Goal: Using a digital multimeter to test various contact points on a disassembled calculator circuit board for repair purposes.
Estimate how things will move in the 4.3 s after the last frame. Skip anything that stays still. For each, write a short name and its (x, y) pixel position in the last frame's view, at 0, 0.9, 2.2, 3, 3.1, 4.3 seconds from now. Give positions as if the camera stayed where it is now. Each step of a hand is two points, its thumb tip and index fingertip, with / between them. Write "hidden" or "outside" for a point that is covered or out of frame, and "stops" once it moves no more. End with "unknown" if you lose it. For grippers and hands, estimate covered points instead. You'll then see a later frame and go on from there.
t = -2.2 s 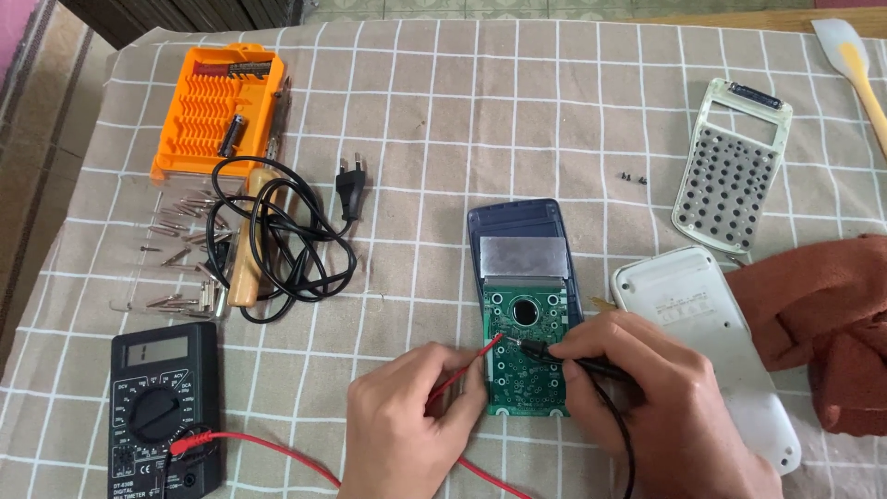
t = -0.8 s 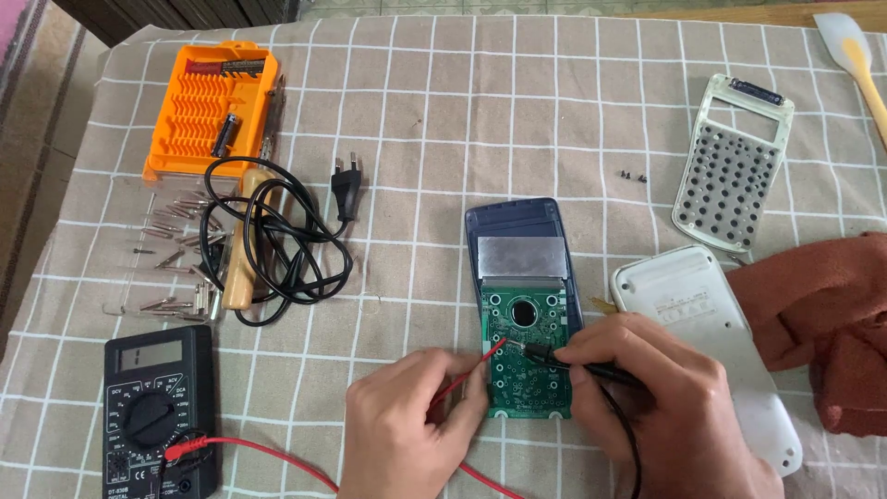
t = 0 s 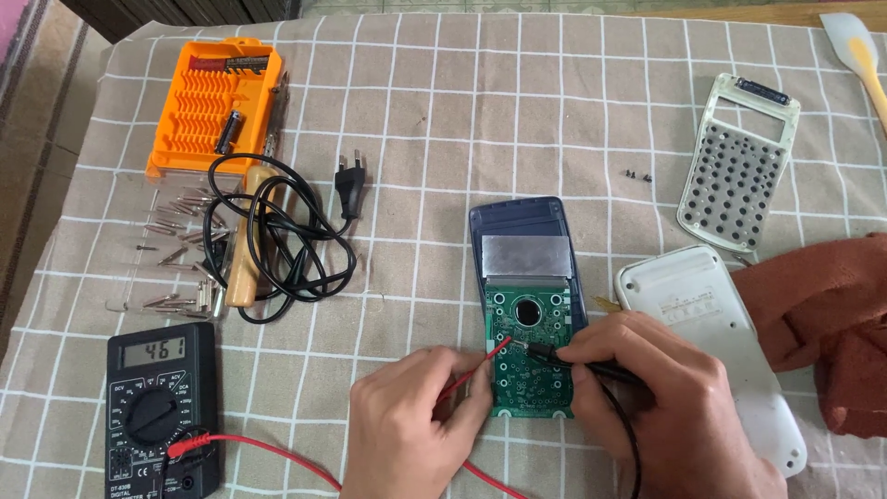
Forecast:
red multimeter test lead: (475, 366) (474, 365) (485, 363) (492, 348) (490, 353) (505, 349)
black multimeter probe: (589, 363) (607, 370) (602, 359) (631, 281) (627, 282) (623, 323)
left hand: (486, 363)/(476, 378) (479, 368)/(473, 380) (493, 369)/(481, 375) (485, 367)/(479, 367) (486, 368)/(474, 393) (500, 374)/(465, 408)
right hand: (579, 363)/(568, 365) (608, 366)/(586, 367) (573, 350)/(586, 363) (604, 299)/(603, 287) (590, 298)/(590, 292) (592, 342)/(595, 337)

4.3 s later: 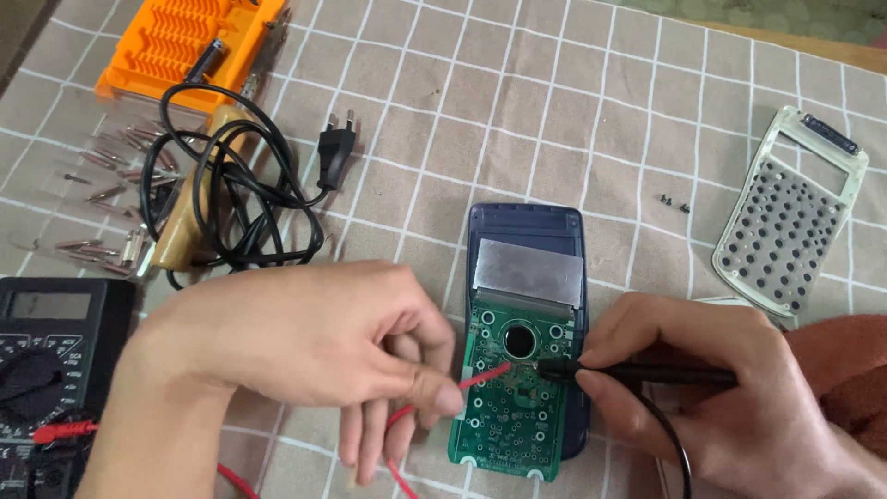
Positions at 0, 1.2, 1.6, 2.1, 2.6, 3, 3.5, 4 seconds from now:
red multimeter test lead: (478, 378) (474, 379) (474, 379) (475, 368) (467, 365) stops
black multimeter probe: (631, 373) (621, 381) (617, 383) (626, 362) (613, 373) stops
left hand: (466, 409)/(414, 445) (472, 409)/(417, 434) (470, 408)/(417, 427) (470, 400)/(414, 416) (457, 396)/(412, 406) stops
right hand: (588, 390)/(592, 383) (580, 402)/(575, 374) (578, 402)/(571, 374) (583, 380)/(588, 368) (570, 397)/(566, 371) stops

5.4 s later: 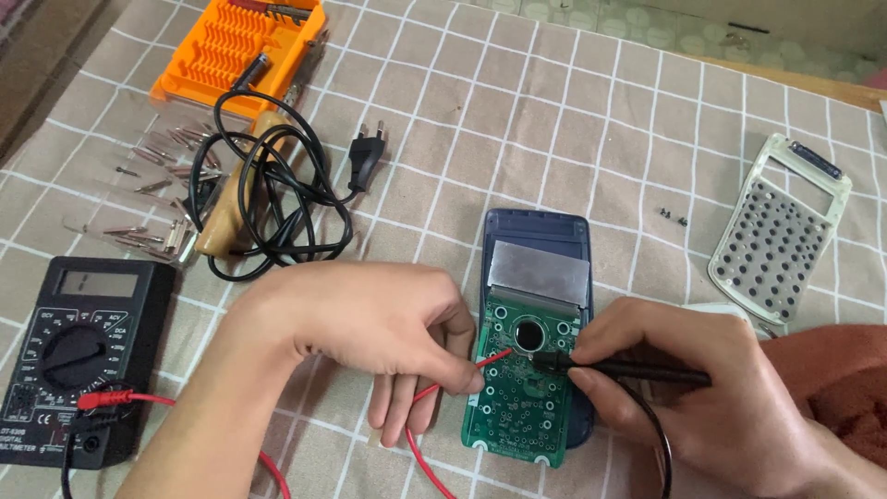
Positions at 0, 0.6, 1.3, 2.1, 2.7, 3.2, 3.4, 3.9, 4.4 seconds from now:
black digital multimeter: (86, 360) (86, 360) (86, 360) (86, 360) (100, 337) (280, 362) (333, 326) (400, 331) (385, 326)
red multimeter test lead: (486, 362) (487, 359) (487, 359) (540, 289) (10, 328) (191, 329) (281, 271) (372, 278) (520, 469)
black multimeter probe: (619, 369) (620, 369) (645, 369) (702, 385) (684, 369) (677, 371) (679, 372) (677, 372) (673, 376)
left hand: (482, 391)/(435, 394) (483, 388)/(432, 392) (484, 389)/(431, 394) (535, 305)/(494, 350) (186, 348)/(29, 383) (342, 380)/(207, 368) (384, 338)/(274, 339) (438, 347)/(343, 328) (503, 489)/(443, 488)
right hand: (580, 384)/(578, 370) (579, 385)/(577, 369) (600, 378)/(611, 363) (664, 359)/(667, 390) (643, 343)/(653, 377) (634, 349)/(647, 381) (634, 350)/(648, 381) (635, 350)/(640, 378) (627, 361)/(639, 383)

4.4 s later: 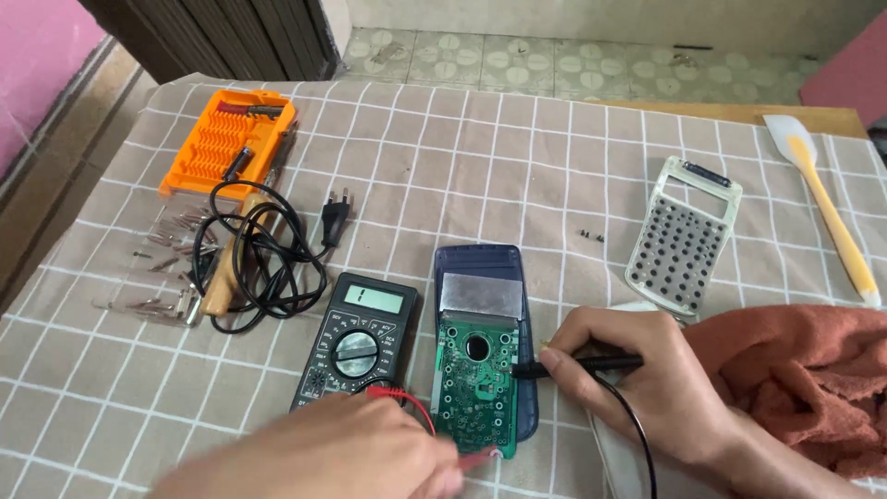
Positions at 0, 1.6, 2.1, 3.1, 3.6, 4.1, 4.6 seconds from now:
red multimeter test lead: (471, 460) hidden (501, 378) (487, 358) stops
black multimeter probe: (579, 366) (575, 353) (575, 348) (568, 356) (566, 354) (563, 348) (569, 356)
right hand: (542, 358)/(557, 376) (556, 332)/(561, 328) (556, 330)/(564, 320) (540, 355)/(552, 338) (537, 352)/(548, 342) (541, 356)/(548, 312) (535, 349)/(553, 370)

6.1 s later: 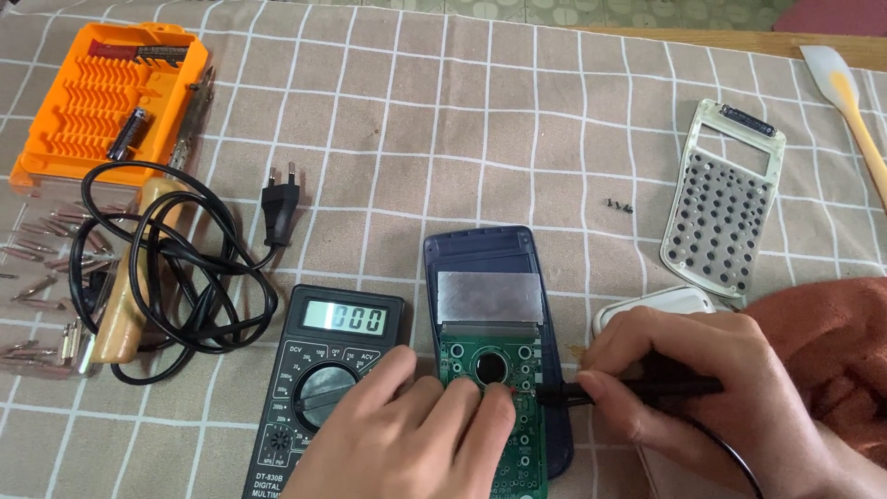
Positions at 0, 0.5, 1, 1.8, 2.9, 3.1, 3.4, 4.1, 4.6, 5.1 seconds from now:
black multimeter probe: (629, 391) (626, 398) (623, 397) stops
left hand: (495, 400)/(486, 403) (481, 406)/(479, 404) (475, 406)/(475, 404) (471, 404)/(475, 402) (469, 412)/(478, 405) (474, 407)/(475, 404) (473, 405)/(476, 402) (484, 409)/(483, 407) stops
right hand: (599, 402)/(606, 330) (588, 397)/(598, 397) (584, 406)/(590, 373) (576, 397)/(583, 377) (570, 393)/(586, 348) (576, 398)/(585, 360) (580, 400)/(590, 371) (587, 400)/(590, 358) (577, 397)/(583, 379) (575, 397)/(589, 380)

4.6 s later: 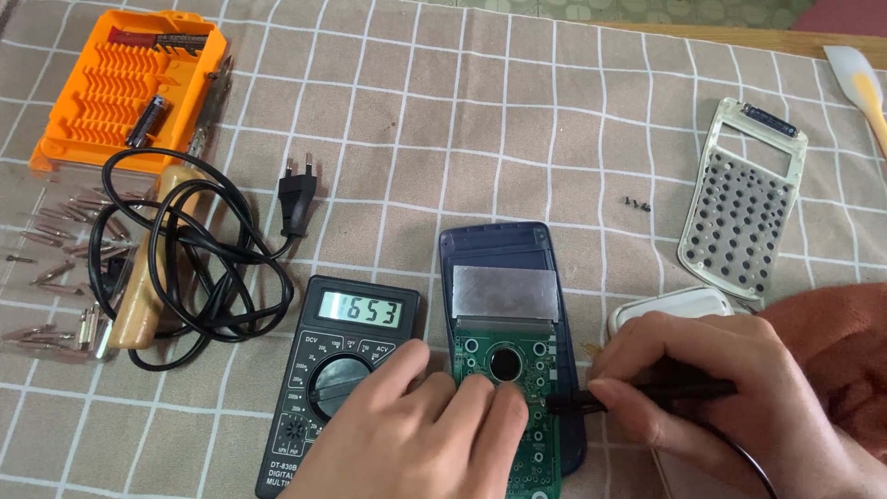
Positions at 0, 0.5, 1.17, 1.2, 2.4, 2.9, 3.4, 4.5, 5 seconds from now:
red multimeter test lead: hidden hidden (550, 330) (559, 319) (538, 340) (536, 339) (534, 338) (547, 355) (548, 355)
black multimeter probe: (642, 395) (640, 396) (690, 326) (692, 325) (666, 348) (661, 349) (665, 350) (669, 359) (672, 357)
left hand: (493, 404)/(496, 402) (495, 406)/(498, 400) (480, 337)/(513, 344) (486, 327)/(521, 334) (517, 331)/(504, 340) (503, 337)/(502, 342) (500, 337)/(498, 347) (542, 369)/(529, 371) (533, 364)/(528, 366)
right hand: (597, 395)/(603, 378) (595, 396)/(610, 379) (652, 292)/(667, 333) (656, 293)/(671, 334) (626, 322)/(647, 359) (620, 326)/(642, 363) (621, 327)/(647, 373) (623, 328)/(658, 377) (626, 329)/(666, 377)

